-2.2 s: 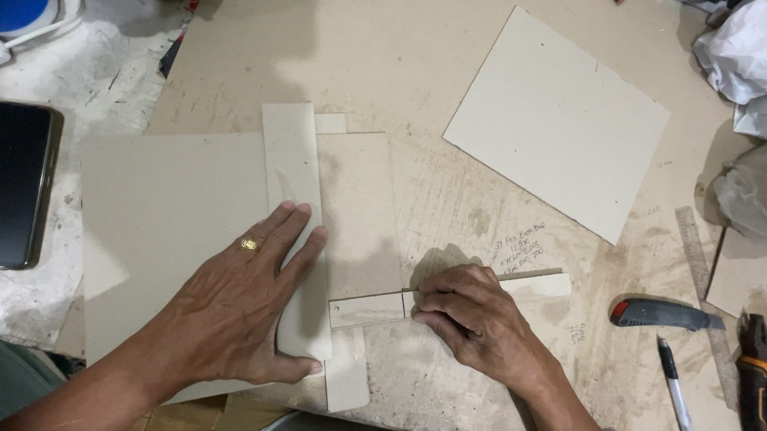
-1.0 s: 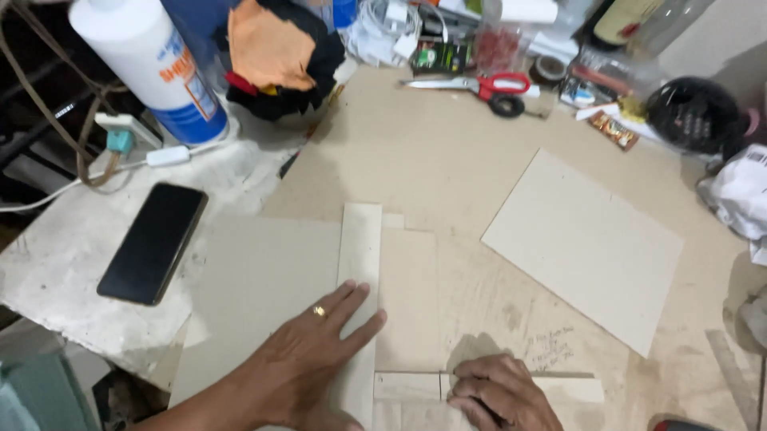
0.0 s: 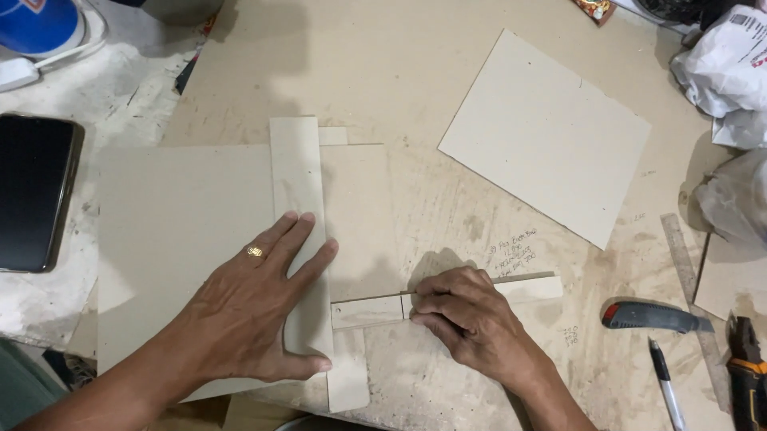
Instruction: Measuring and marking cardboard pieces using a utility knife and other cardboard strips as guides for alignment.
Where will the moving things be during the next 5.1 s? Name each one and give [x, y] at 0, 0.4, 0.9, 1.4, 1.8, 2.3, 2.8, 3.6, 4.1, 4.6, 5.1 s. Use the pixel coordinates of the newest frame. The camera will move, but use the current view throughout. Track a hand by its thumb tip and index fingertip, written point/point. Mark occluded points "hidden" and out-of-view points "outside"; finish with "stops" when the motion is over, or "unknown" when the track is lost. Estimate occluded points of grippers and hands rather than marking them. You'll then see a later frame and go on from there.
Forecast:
left hand: [325, 369]/[332, 245] [326, 372]/[334, 245] [327, 372]/[334, 245] [335, 326]/[334, 244] [334, 316]/[333, 245] [336, 317]/[333, 247] [337, 328]/[336, 245] [325, 375]/[334, 246] [333, 324]/[337, 246] [335, 328]/[333, 245] [331, 308]/[332, 248]

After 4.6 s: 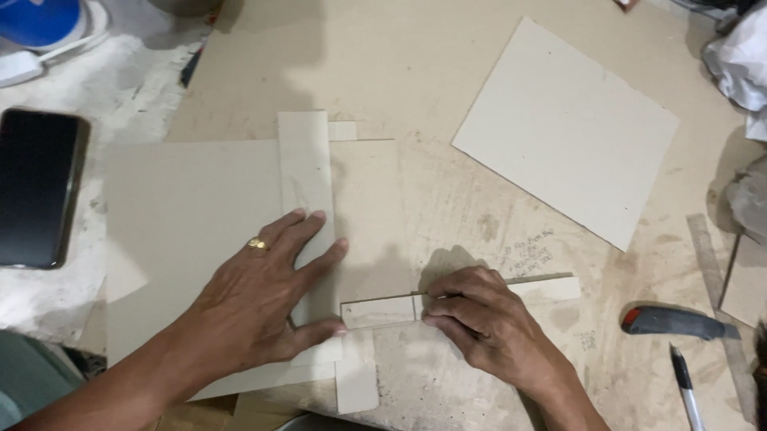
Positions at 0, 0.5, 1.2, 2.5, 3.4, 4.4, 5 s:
left hand: [344, 329]/[342, 244] [340, 309]/[341, 247] [345, 324]/[344, 249] [332, 381]/[346, 243] [337, 326]/[344, 246] [341, 317]/[342, 250] [326, 317]/[342, 248]
right hand: [425, 322]/[428, 313] [422, 324]/[422, 311] [419, 322]/[422, 313] [448, 315]/[431, 309] stops

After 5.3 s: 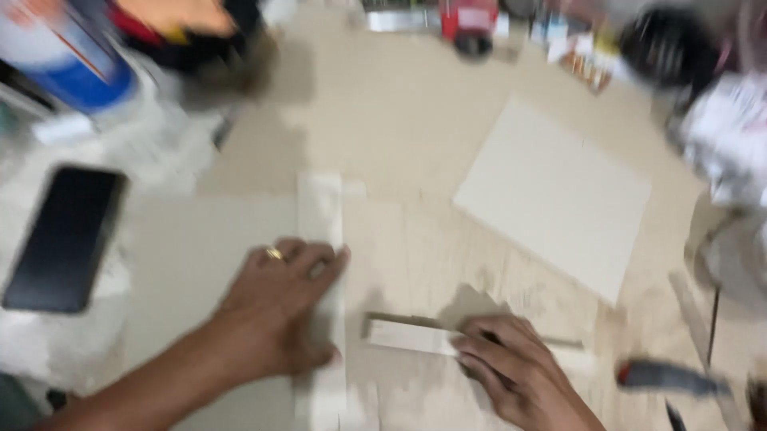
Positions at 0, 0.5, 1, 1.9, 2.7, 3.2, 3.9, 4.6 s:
narrow cardboard strip with a black mark: [477, 347] [455, 223] [446, 210] stops
left hand: [333, 361]/[344, 253] [340, 369]/[350, 246] [332, 309]/[352, 244] [352, 305]/[349, 245] [347, 302]/[347, 241] [357, 317]/[347, 243] [347, 287]/[348, 243] [347, 289]/[349, 245]
right hand: [465, 365]/[455, 344] [443, 238]/[428, 223] [435, 225]/[416, 213] [437, 217]/[417, 207] [435, 220]/[423, 215] stops

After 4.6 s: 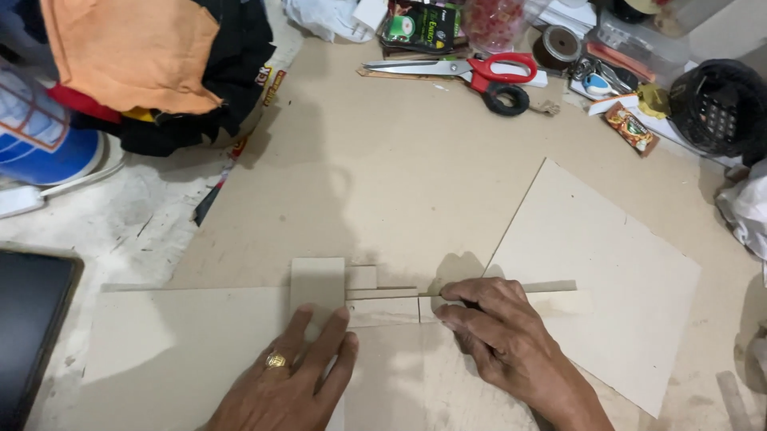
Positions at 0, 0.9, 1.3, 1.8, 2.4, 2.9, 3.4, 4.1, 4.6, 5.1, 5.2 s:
narrow cardboard strip with a black mark: [467, 308] [470, 307] [470, 306] [471, 306] [467, 320] outside outside outside outside stops
left hand: [345, 397]/[350, 339] [354, 393]/[352, 334] [362, 400]/[353, 334] [336, 368]/[353, 335] outside/[349, 329] outside/[343, 347] outside/[343, 353] outside/[342, 342] stops
right hand: [457, 322]/[441, 316] [461, 321]/[440, 311] [460, 318]/[440, 312] [462, 318]/[440, 312] [455, 343]/[438, 324] outside outside outside outside outside outside

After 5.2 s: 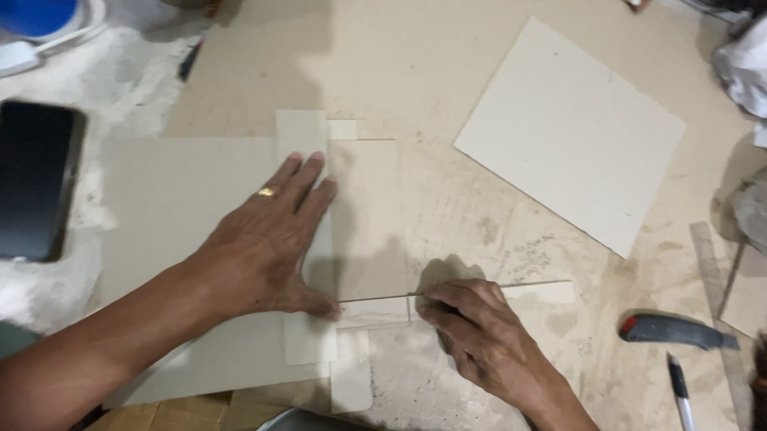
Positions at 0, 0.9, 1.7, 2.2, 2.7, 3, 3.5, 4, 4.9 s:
narrow cardboard strip with a black mark: [455, 304] [446, 309] [452, 305] [468, 297] [450, 153] [440, 147] [438, 142] [441, 138] [443, 136]
left hand: [333, 323]/[330, 182] [336, 323]/[331, 179] [337, 327]/[330, 182] [335, 326]/[324, 176] [338, 307]/[330, 184] [327, 275]/[334, 186] [320, 236]/[335, 198] [323, 218]/[330, 188] [327, 189]/[330, 187]
right hand: [437, 329]/[421, 312] [434, 348]/[417, 319] [435, 328]/[420, 315] [462, 338]/[440, 299] [435, 169]/[422, 158] [435, 166]/[411, 154] [426, 163]/[410, 150] [426, 157]/[410, 145] [429, 155]/[412, 146]

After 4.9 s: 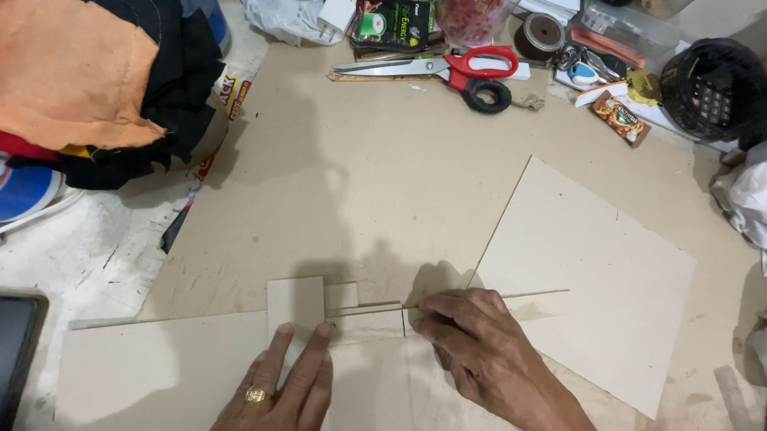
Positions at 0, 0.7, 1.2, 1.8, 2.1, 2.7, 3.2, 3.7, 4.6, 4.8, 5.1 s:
left hand: [322, 372]/[324, 365] [318, 374]/[325, 363] [316, 371]/[326, 364] [319, 381]/[326, 363] [317, 380]/[325, 364] [314, 396]/[323, 359] [315, 397]/[324, 357] [319, 396]/[326, 358] [316, 380]/[327, 363] stops
right hand: [436, 337]/[417, 327] [434, 337]/[416, 325] [432, 338]/[415, 326] [438, 337]/[416, 328] [434, 336]/[416, 327] [431, 356]/[417, 329] [434, 351]/[415, 333] [428, 359]/[416, 331] [432, 339]/[416, 329] [434, 339]/[418, 329] [439, 337]/[417, 330]

